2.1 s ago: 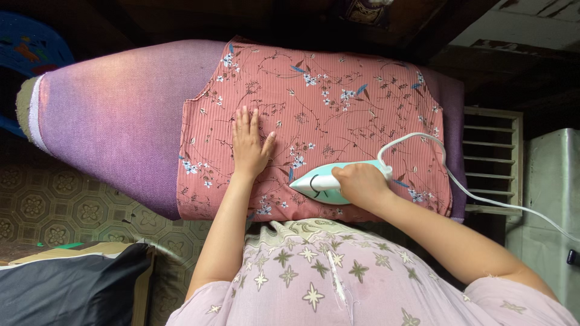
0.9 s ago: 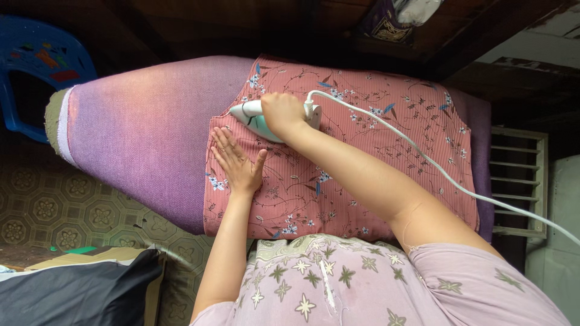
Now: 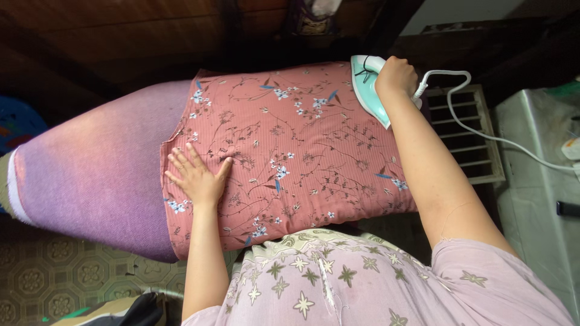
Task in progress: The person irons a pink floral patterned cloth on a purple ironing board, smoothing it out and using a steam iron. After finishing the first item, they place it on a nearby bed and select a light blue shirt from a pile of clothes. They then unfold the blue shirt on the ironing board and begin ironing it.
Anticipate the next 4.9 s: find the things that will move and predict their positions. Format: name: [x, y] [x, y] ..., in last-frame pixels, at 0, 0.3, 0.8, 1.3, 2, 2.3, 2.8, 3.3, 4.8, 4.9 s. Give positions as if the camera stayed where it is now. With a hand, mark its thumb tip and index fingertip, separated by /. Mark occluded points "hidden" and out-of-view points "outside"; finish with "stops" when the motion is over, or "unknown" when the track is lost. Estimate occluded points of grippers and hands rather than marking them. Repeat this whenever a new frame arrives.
white and mint iron: [376, 91] [410, 109] [457, 128] [452, 143] [458, 145] stops
pink floral garment: [290, 152] [290, 152] [290, 152] [290, 152] [295, 150] [291, 150] [289, 155] [298, 166] [298, 172] [291, 163]
left hand: [230, 161]/[186, 144] [235, 150]/[188, 139] [298, 144]/[266, 114] [312, 143]/[282, 114] [264, 162]/[228, 151] [231, 183]/[192, 178] [204, 218]/[160, 215] [193, 243]/[199, 248] [235, 200]/[218, 182] [246, 201]/[210, 183]
right hand: [391, 76]/[390, 74] [424, 103]/[425, 99] [471, 123]/[472, 119] [448, 140]/[458, 134] [404, 148]/[418, 134] [400, 165]/[410, 164] [397, 192]/[408, 191] [378, 228]/[381, 219] [366, 165]/[372, 140] [350, 176]/[376, 149]

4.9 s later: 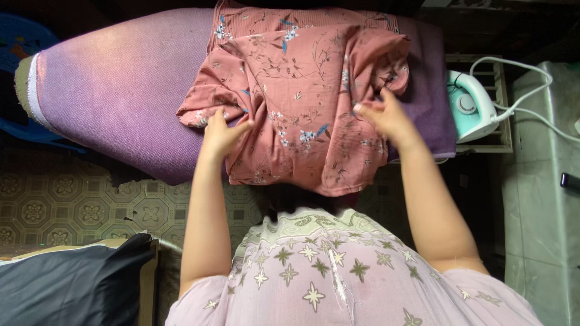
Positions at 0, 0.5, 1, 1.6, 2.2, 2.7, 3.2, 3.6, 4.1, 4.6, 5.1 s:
pink floral garment: [301, 104] [304, 93] [317, 65] [309, 53] [304, 73] outside [303, 83] [292, 11] [298, 97] [301, 97] [303, 94]
left hand: [252, 122]/[221, 102] [281, 120]/[234, 82] [264, 41]/outside [267, 73]/[258, 70] [217, 111]/[204, 114] unknown
right hand: [358, 111]/[388, 91] [331, 111]/[379, 67] [373, 14]/[370, 15] [374, 58]/[371, 45] [407, 40]/[397, 38] outside [410, 106]/[404, 104] [498, 22]/[498, 5] [423, 134]/[416, 137] [442, 140]/[450, 145] [425, 125]/[429, 130]

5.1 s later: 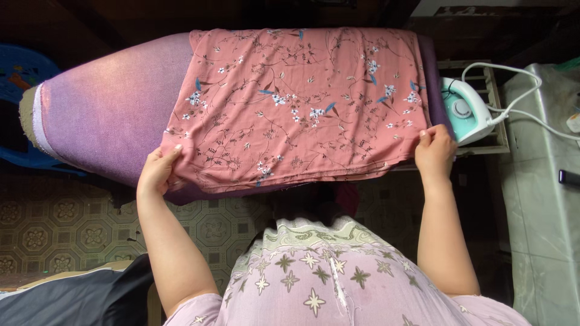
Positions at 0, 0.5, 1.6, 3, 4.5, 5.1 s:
pink floral garment: [304, 109] [309, 80] [296, 98] [283, 0] [286, 110] [291, 104]
left hand: [179, 146]/[183, 148] [141, 78]/[163, 87] [163, 157]/[159, 167] unknown
right hand: [424, 132]/[429, 136] [439, 67]/[428, 84] [458, 111]/[453, 116] outside [406, 120]/[418, 114] [402, 41]/[409, 31]

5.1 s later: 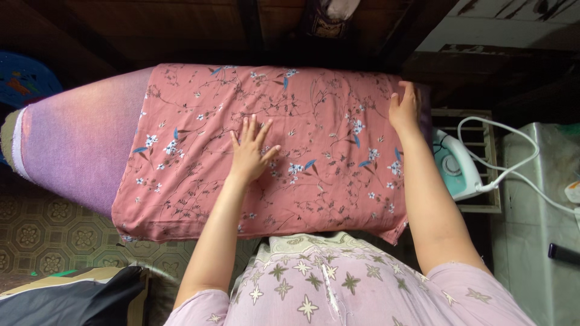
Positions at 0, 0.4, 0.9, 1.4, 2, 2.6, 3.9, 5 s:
white and mint iron: [454, 167] [454, 167] [454, 167] [454, 167] [454, 167] [454, 167] [454, 165] [380, 104]
pink floral garment: [272, 152] [275, 152] [274, 149] [268, 149] [275, 151] [267, 150] [260, 148] [260, 148]
left hand: [278, 148]/[268, 121] [289, 146]/[277, 120] [286, 145]/[274, 120] [205, 92]/[183, 75] [152, 70]/[143, 72] [192, 89]/[182, 73] [343, 168]/[341, 137] [295, 152]/[281, 123]
right hand: [394, 93]/[402, 82] [401, 75]/[409, 79] [337, 109]/[358, 82] [269, 145]/[282, 113] [257, 156]/[265, 127] [261, 159]/[273, 130] [457, 161]/[470, 153] [391, 98]/[401, 89]

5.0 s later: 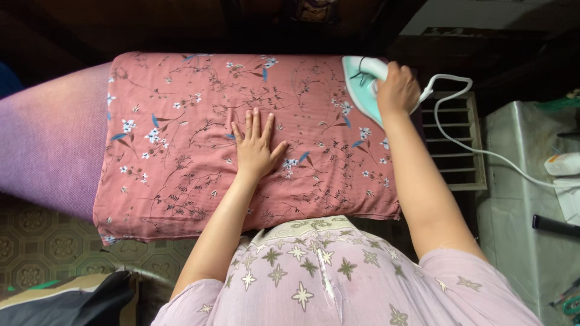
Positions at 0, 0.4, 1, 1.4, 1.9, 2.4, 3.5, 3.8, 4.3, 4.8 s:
white and mint iron: [370, 89] [348, 97] [296, 156] [289, 90] [237, 163] [225, 81] [181, 71] [141, 128] [170, 118] [218, 162]
left hand: [286, 142]/[270, 113] [283, 148]/[267, 119] [242, 147]/[221, 128] [242, 151]/[221, 130] [188, 144]/[174, 125] [167, 152]/[143, 129] [121, 162]/[103, 144] [105, 168]/[78, 152] [109, 178]/[87, 162] [145, 160]/[125, 142]
right hand: [380, 82]/[390, 72] [355, 87]/[362, 80] [306, 152]/[310, 144] [300, 78]/[302, 70] [253, 155]/[254, 148] [239, 67]/[243, 58] [196, 58]/[199, 46] [161, 116]/[165, 110] [190, 106]/[189, 102] [236, 154]/[236, 149]

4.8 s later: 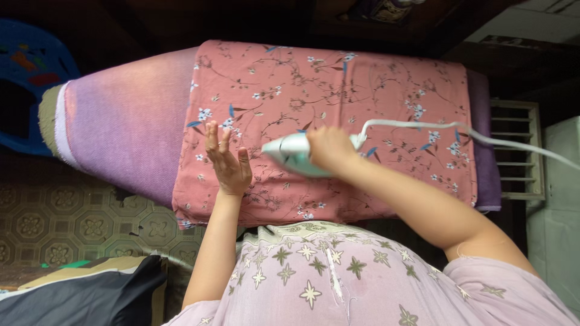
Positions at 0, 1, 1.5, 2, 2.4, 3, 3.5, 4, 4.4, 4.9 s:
white and mint iron: [303, 154] [388, 137] [394, 167] [472, 133] [440, 185] [438, 170] [324, 206] [379, 162] [301, 190] [233, 186]
pink floral garment: [326, 132] [326, 132] [326, 132] [326, 132] [326, 132] [326, 132] [326, 132] [326, 132] [326, 144] [318, 150]
left hand: [242, 147]/[227, 128] [319, 149]/[307, 129] [339, 147]/[325, 122] [341, 147]/[326, 121] [342, 148]/[326, 122] [295, 157]/[276, 135] [251, 164]/[226, 143] [223, 172]/[202, 152] [197, 185]/[171, 181] [169, 202]/[164, 209]
right hand: [317, 148]/[316, 142] [401, 131]/[401, 123] [410, 162]/[410, 158] [484, 130]/[492, 121] [454, 183]/[454, 175] [448, 166]/[452, 158] [341, 202]/[341, 198] [387, 157]/[393, 149] [301, 186]/[312, 180] [224, 180]/[239, 170]

